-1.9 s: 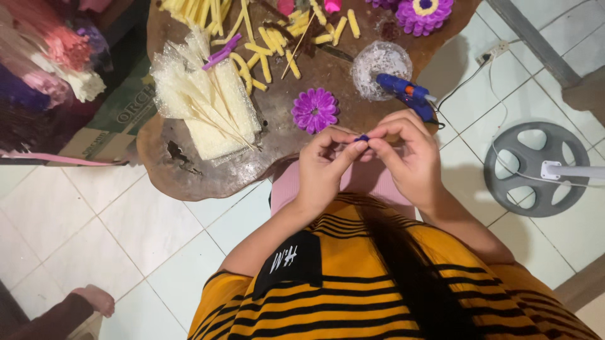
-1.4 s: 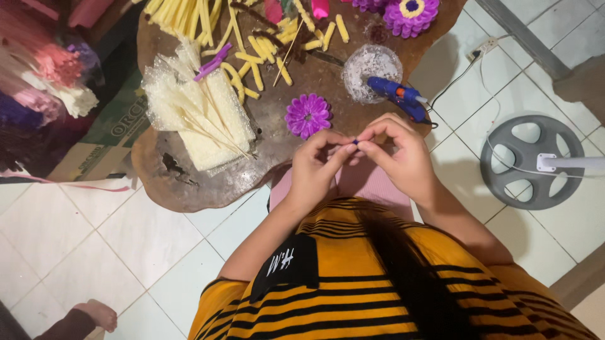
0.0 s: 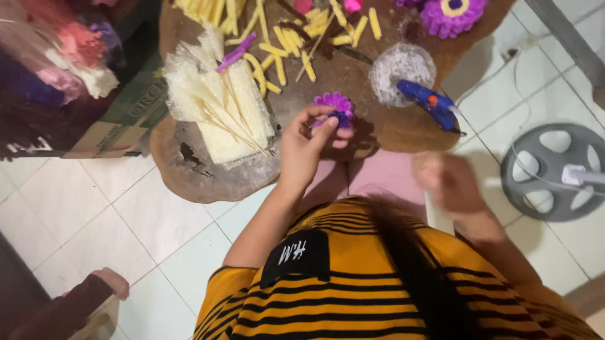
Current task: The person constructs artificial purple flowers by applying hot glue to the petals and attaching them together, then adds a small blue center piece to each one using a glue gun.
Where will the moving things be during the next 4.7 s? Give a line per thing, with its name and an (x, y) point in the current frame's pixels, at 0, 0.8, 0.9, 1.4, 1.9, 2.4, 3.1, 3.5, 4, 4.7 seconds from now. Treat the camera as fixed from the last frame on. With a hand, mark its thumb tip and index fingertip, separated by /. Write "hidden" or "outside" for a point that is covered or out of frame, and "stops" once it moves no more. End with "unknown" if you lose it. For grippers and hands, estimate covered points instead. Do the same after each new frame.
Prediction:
small dark blue flower center: (338, 118) (376, 151) (378, 154) (371, 162) (374, 201) (373, 216) (378, 204) (361, 180) (314, 134) (287, 147)
left hand: (333, 122)/(334, 112) (371, 162)/(373, 155) (370, 164)/(377, 157) (363, 170)/(360, 149) (370, 203)/(368, 192) (374, 220)/(372, 205) (363, 210)/(377, 189) (352, 191)/(356, 172) (316, 145)/(301, 121) (285, 139)/(294, 131)
right hand: (403, 175)/(407, 184) (389, 147)/(386, 136) (395, 147)/(390, 136) (382, 164)/(390, 143) (374, 210)/(378, 201) (408, 208)/(396, 211) (421, 198)/(427, 212) (407, 198)/(410, 202) (456, 190)/(458, 192) (433, 147)/(434, 131)

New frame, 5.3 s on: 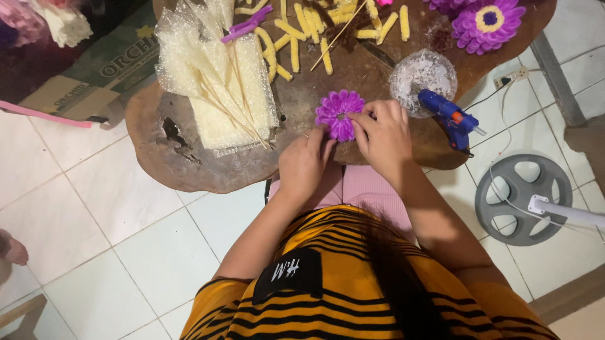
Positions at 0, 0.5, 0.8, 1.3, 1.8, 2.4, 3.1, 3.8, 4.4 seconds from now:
small dark blue flower center: hidden hidden hidden (311, 148) (377, 182) (377, 190) (397, 149) (438, 133) (446, 143)
blue hot glue gun: (449, 116) (449, 116) (449, 116) (449, 116) (449, 116) (462, 119) (508, 109) (547, 198) (546, 201)
left hand: (335, 143)/(324, 129) (338, 142)/(332, 128) (334, 141)/(340, 128) (322, 155)/(321, 134) (372, 176)/(404, 164) (371, 179)/(393, 184) (389, 142)/(411, 134) (430, 143)/(446, 113) (440, 157)/(453, 127)
right hand: (353, 122)/(352, 119) (355, 120)/(352, 115) (354, 121)/(351, 116) (395, 155)/(385, 147) (451, 150)/(482, 123) (450, 137)/(468, 131) (501, 128)/(485, 114) (515, 206)/(524, 176) (512, 213)/(522, 185)

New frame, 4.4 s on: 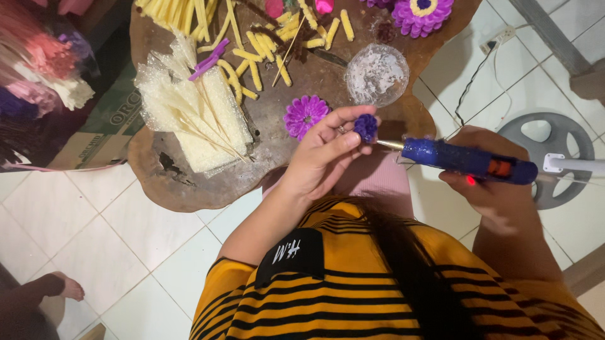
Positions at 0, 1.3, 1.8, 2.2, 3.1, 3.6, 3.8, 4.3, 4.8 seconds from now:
small dark blue flower center: (365, 127) (376, 147) (373, 150) (372, 151) (373, 145) stops
left hand: (360, 141)/(370, 112) (370, 158)/(382, 131) (367, 160)/(373, 137) (366, 164)/(370, 138) (364, 155)/(371, 134) (367, 154)/(371, 133) stops
right hand: (442, 179)/(449, 151) (433, 174)/(444, 166) (436, 173)/(448, 159) (440, 171)/(453, 151) (450, 173)/(461, 147) (444, 182)/(456, 174) (441, 183)/(450, 173) (441, 183)/(458, 179) (445, 182)/(458, 173)

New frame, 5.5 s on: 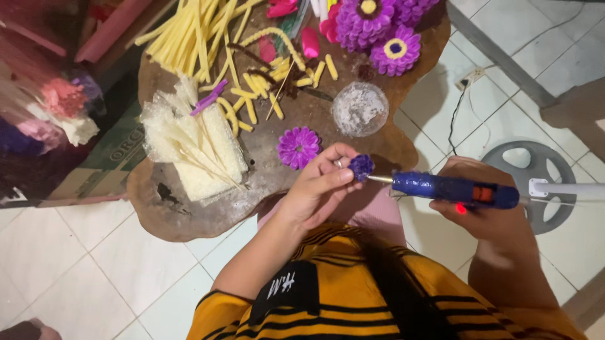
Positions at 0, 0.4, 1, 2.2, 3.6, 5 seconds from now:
small dark blue flower center: (360, 167) (361, 174) (361, 178) (364, 188) (97, 193) (268, 156)
blue hot glue gun: (454, 190) (451, 195) (456, 192) (461, 192) (389, 127) (394, 133)
left hand: (355, 179)/(356, 160) (352, 182)/(355, 165) (353, 189)/(354, 169) (357, 197)/(361, 176) (106, 199)/(84, 199) (274, 163)/(259, 151)
right hand: (429, 204)/(445, 197) (427, 204)/(441, 198) (429, 207)/(448, 202) (430, 205)/(451, 203) (381, 132)/(393, 133) (477, 139)/(470, 146)

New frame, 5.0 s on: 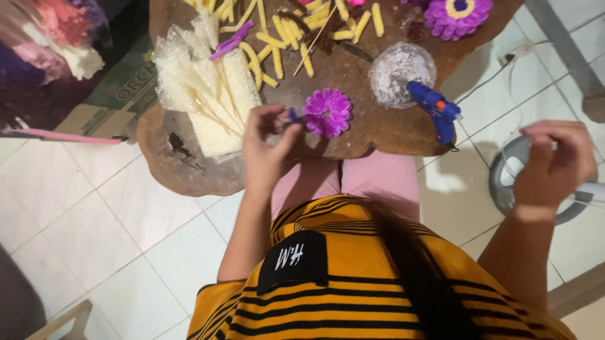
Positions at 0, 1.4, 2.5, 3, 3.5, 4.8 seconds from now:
small dark blue flower center: (293, 116) (329, 111) (323, 112) stops
left hand: (299, 126)/(283, 110) (329, 125)/(326, 92) (315, 136)/(304, 123) (318, 134)/(313, 121) (304, 126)/(296, 120) (326, 129)/(319, 113)
right hand: (538, 126)/(525, 133) (382, 169)/(389, 170) (327, 118)/(328, 106) (329, 118)/(328, 108) (332, 113)/(331, 105) (333, 121)/(334, 111)

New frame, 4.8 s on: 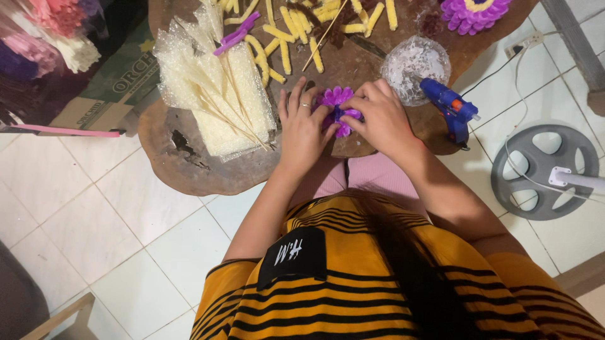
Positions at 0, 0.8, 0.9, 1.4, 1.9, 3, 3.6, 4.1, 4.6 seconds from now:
left hand: (337, 127)/(331, 111) (332, 119)/(326, 115) (332, 118)/(326, 115) (333, 116)/(328, 114) (321, 132)/(310, 115) (327, 135)/(313, 122) (327, 157)/(319, 153) (336, 140)/(332, 107) (352, 181)/(363, 173)
right hand: (345, 119)/(346, 109) (344, 117)/(345, 110) (343, 116)/(344, 109) (342, 115)/(343, 109) (340, 115)/(338, 105) (373, 138)/(374, 148) (348, 130)/(351, 126) (354, 128)/(360, 126) (369, 171)/(377, 169)

